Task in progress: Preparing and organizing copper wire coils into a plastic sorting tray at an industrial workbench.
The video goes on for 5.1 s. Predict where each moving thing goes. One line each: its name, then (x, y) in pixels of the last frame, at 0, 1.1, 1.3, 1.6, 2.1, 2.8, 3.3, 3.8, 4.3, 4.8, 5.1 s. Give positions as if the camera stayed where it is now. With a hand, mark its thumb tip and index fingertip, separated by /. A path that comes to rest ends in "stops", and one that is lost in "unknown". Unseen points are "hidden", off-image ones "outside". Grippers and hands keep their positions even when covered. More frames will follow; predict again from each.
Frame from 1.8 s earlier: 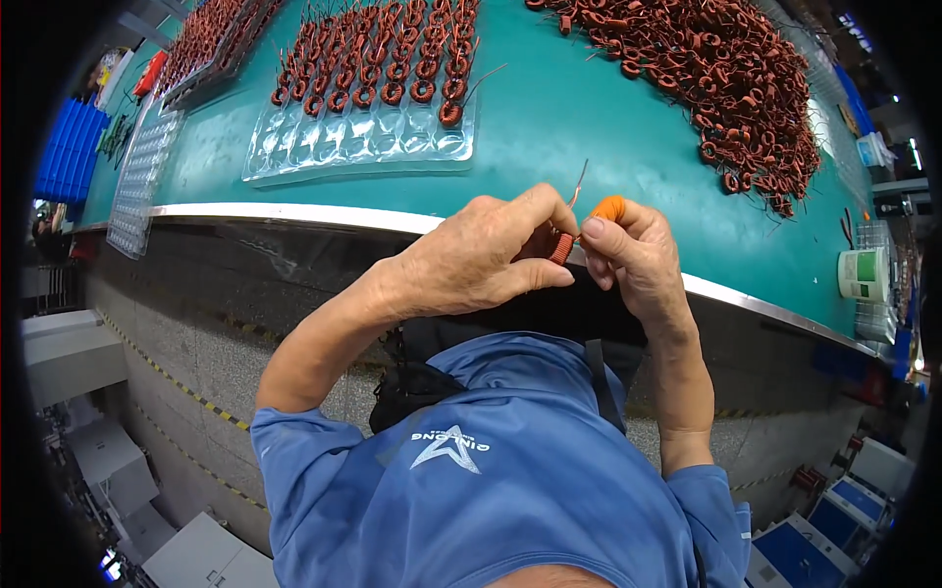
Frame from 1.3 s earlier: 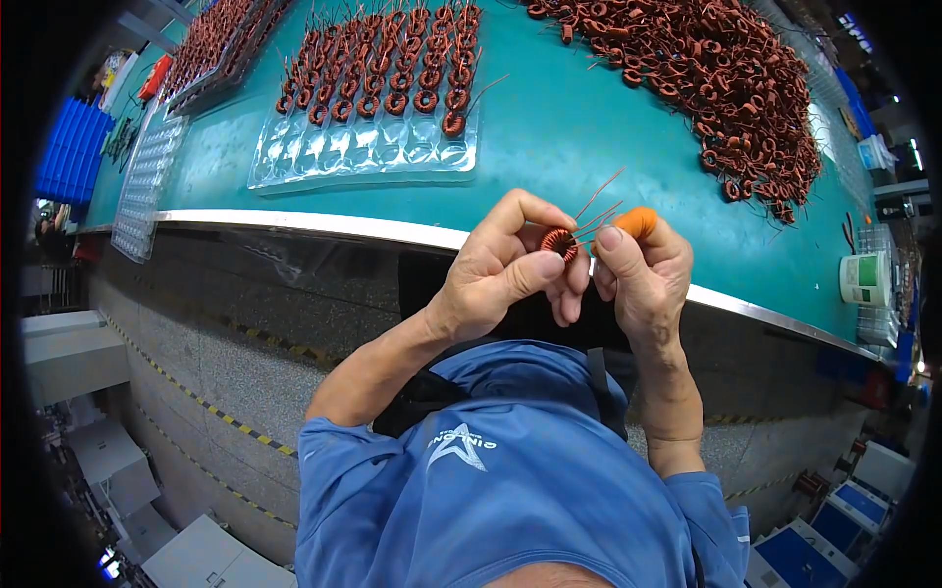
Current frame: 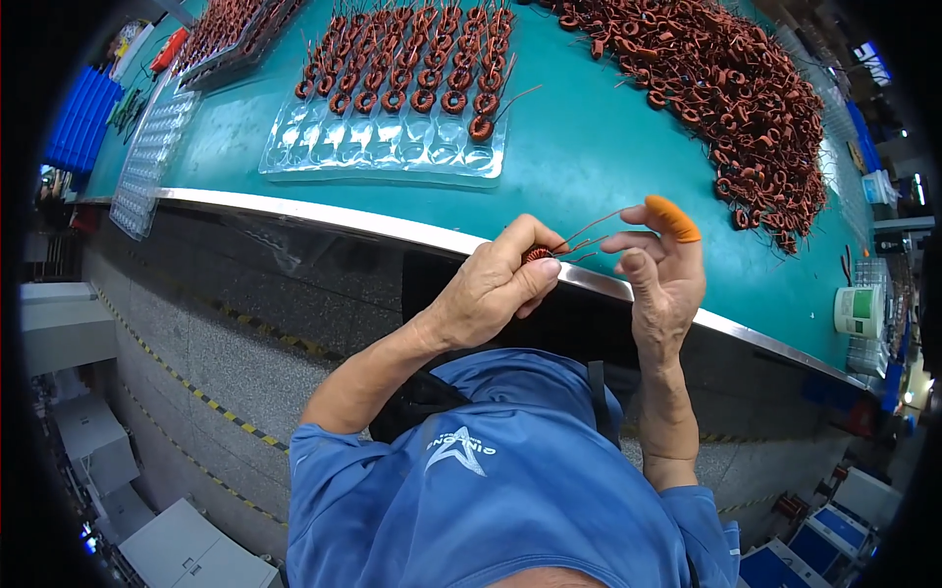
copper wire coil: (539, 259) (280, 110) (310, 98) (317, 105) stops
copper wire coil: hidden hidden hidden hidden hidden (713, 70) (665, 161) (638, 211) (612, 200) (599, 205) (595, 202)
left hand: (556, 261)/(561, 254) (291, 108)/(289, 104) (304, 95)/(303, 92) (301, 103)/(300, 99) (266, 117)/(271, 106) (466, 202)/(482, 176) (652, 192)/(682, 129) (655, 230)/(662, 199) (630, 211)/(635, 188) (624, 200)/(620, 202) (618, 209)/(616, 200)
right hand: (622, 254)/(650, 199) (621, 227)/(627, 198) (621, 230)/(624, 202) (608, 229)/(611, 203) (681, 107)/(674, 95) (723, 83)/(726, 77) (681, 172)/(673, 165) (673, 199)/(663, 192) (668, 202)/(662, 194) (668, 189)/(643, 190) (657, 212)/(637, 199)

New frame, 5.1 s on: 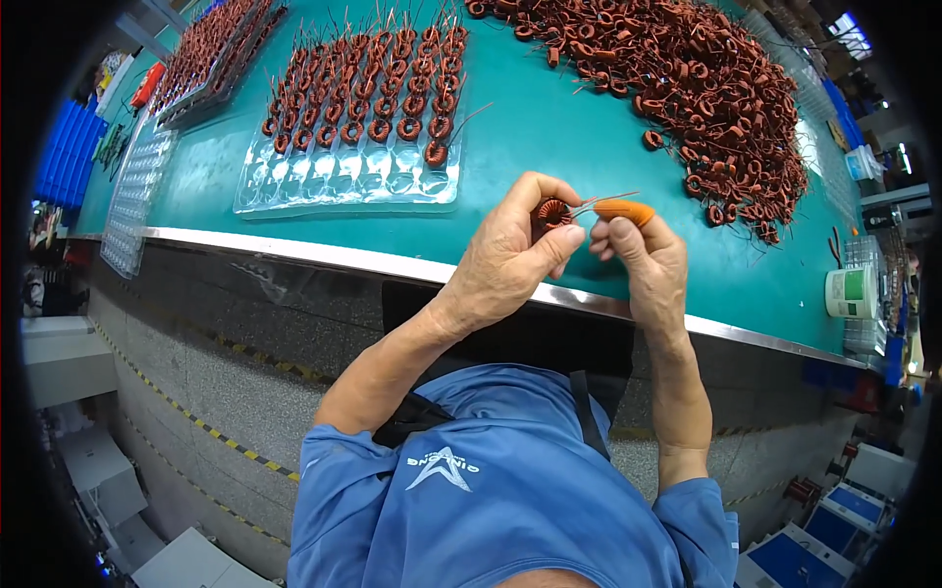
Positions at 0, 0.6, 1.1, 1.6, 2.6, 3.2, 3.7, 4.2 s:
copper wire coil: (552, 215) (550, 235) (548, 249) (549, 263) (592, 265) hidden hidden (564, 254)
left hand: (576, 220)/(574, 210) (569, 233)/(572, 211) (571, 245)/(580, 237) (578, 267)/(586, 246) (587, 271)/(594, 242) (571, 294)/(578, 270) (556, 273)/(557, 259) (563, 268)/(563, 248)
right hand: (620, 217)/(600, 206) (628, 210)/(602, 228) (623, 208)/(611, 224) (628, 231)/(626, 236) (610, 238)/(600, 254) (602, 233)/(592, 246) (590, 235)/(585, 245) (594, 243)/(589, 250)

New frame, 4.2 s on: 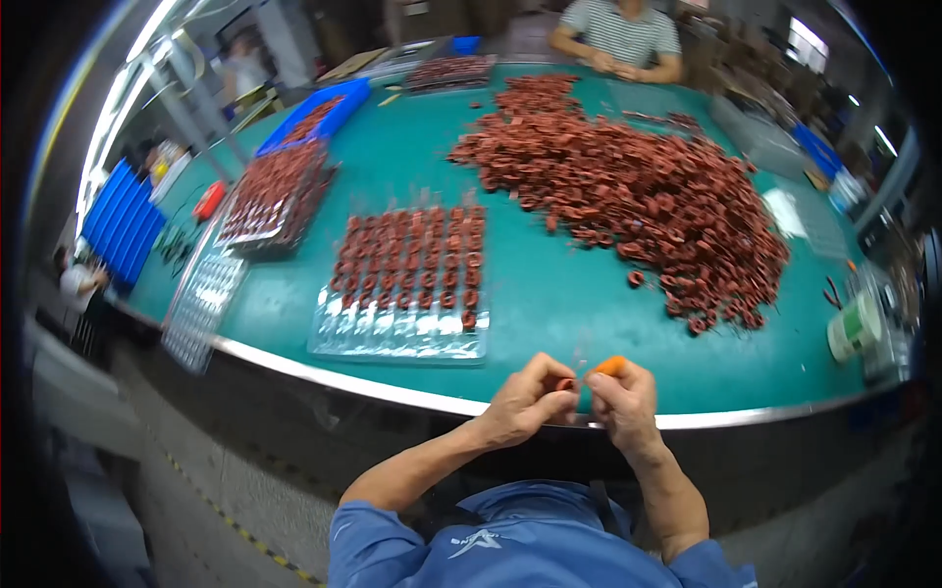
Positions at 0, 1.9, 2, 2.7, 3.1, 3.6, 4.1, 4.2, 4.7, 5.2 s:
copper wire coil: (565, 387) (343, 284) (344, 286) (329, 298) stops
copper wire coil: hidden hidden hidden hidden hidden (609, 235) (574, 317) (559, 317) (535, 317) (513, 317)
left hand: (570, 397)/(570, 382) (334, 283)/(333, 280) (340, 280)/(339, 279) (319, 294)/(322, 289) (334, 292)/(338, 288) (429, 304)/(440, 286) (564, 316)/(586, 317) (558, 303)/(574, 310) (535, 299)/(547, 306) (505, 304)/(515, 306)
right hand: (594, 375)/(592, 381) (630, 366)/(626, 360) (634, 366)/(629, 361) (681, 183)/(688, 152) (691, 150)/(691, 148) (621, 218)/(609, 211) (587, 305)/(592, 293) (571, 318)/(582, 309) (574, 295)/(569, 298) (567, 326)/(566, 310)

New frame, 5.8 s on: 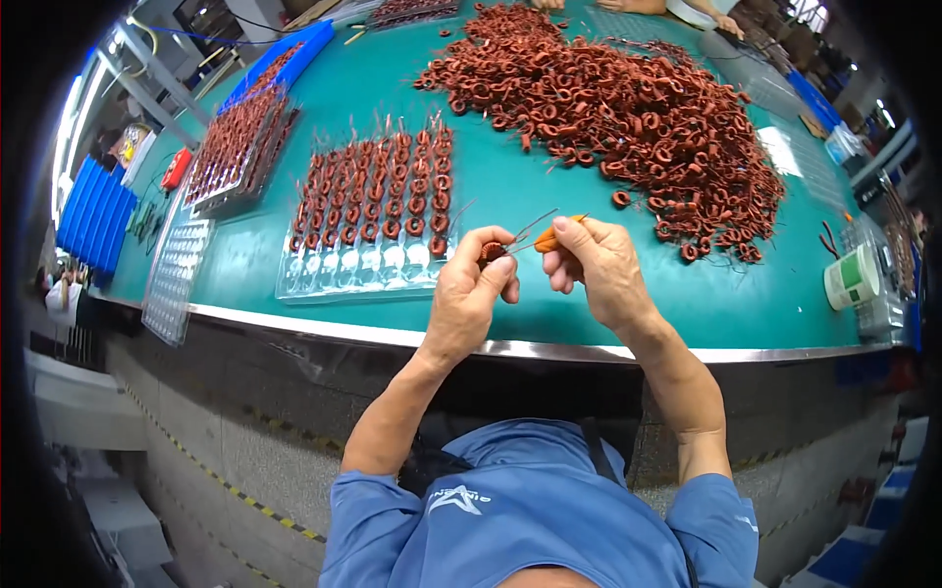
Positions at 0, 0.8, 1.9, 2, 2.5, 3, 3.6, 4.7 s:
copper wire coil: (493, 253) (525, 278) (518, 293) (519, 287) (507, 291) (521, 303) (518, 302) (275, 264)
left hand: (507, 261)/(511, 242) (505, 257)/(531, 290) (518, 295)/(538, 290) (520, 295)/(540, 290) (519, 289)/(522, 268) (527, 329)/(528, 295) (511, 308)/(528, 287) (287, 250)/(283, 247)
right hand: (561, 222)/(543, 249) (551, 232)/(555, 244) (559, 241)/(544, 259) (561, 241)/(545, 259) (606, 254)/(586, 253) (550, 281)/(546, 302) (552, 288)/(547, 296) (635, 290)/(620, 283)

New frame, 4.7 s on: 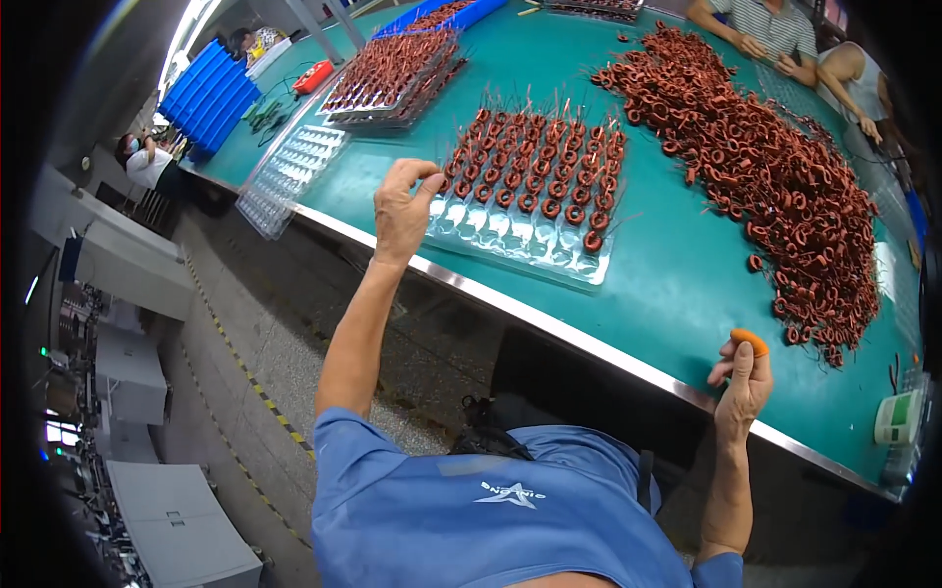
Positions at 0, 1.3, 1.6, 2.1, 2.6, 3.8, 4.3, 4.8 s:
copper wire coil: hidden (762, 163) (783, 157) (692, 251) (661, 278) (678, 264) (673, 272) (667, 282)
left hand: (442, 179)/(439, 175) (429, 199)/(429, 197) (406, 197)/(407, 187) (685, 281)/(685, 245) (661, 253)/(671, 271) (685, 283)/(693, 264) (688, 303)/(689, 316) (678, 288)/(685, 288)
right hand: (745, 347)/(734, 335) (770, 172)/(768, 173) (785, 158)/(781, 151) (712, 247)/(707, 226) (674, 285)/(684, 277) (744, 270)/(722, 276) (736, 279)/(720, 286) (757, 290)/(735, 277)

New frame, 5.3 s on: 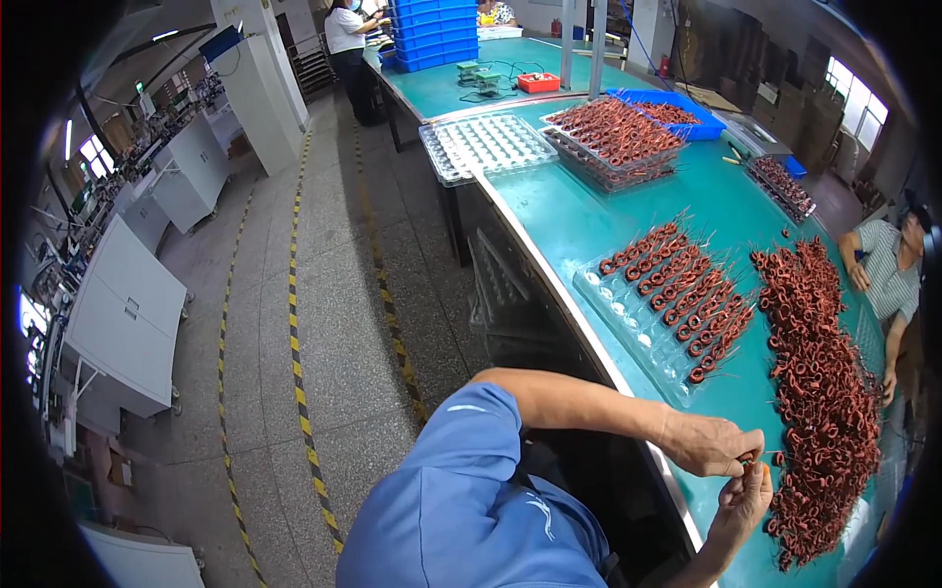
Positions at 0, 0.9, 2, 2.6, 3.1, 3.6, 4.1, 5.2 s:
copper wire coil: (746, 457) (728, 445) (710, 458) (626, 299) (605, 278) (620, 278) stops
copper wire coil: hidden hidden hidden hidden hidden hidden (861, 412) (720, 422)
left hand: (737, 475)/(746, 455) (733, 447)/(742, 442) (714, 465)/(716, 464) (644, 308)/(643, 304) (609, 270)/(610, 266) (611, 274)/(613, 270) (663, 313)/(674, 303) (721, 436)/(731, 423)
right hand: (765, 462)/(750, 469) (747, 456)/(741, 458) (721, 460)/(729, 457) (730, 466)/(750, 452) (738, 473)/(758, 457) (855, 421)/(859, 406) (861, 413)/(867, 407) (731, 434)/(746, 421)

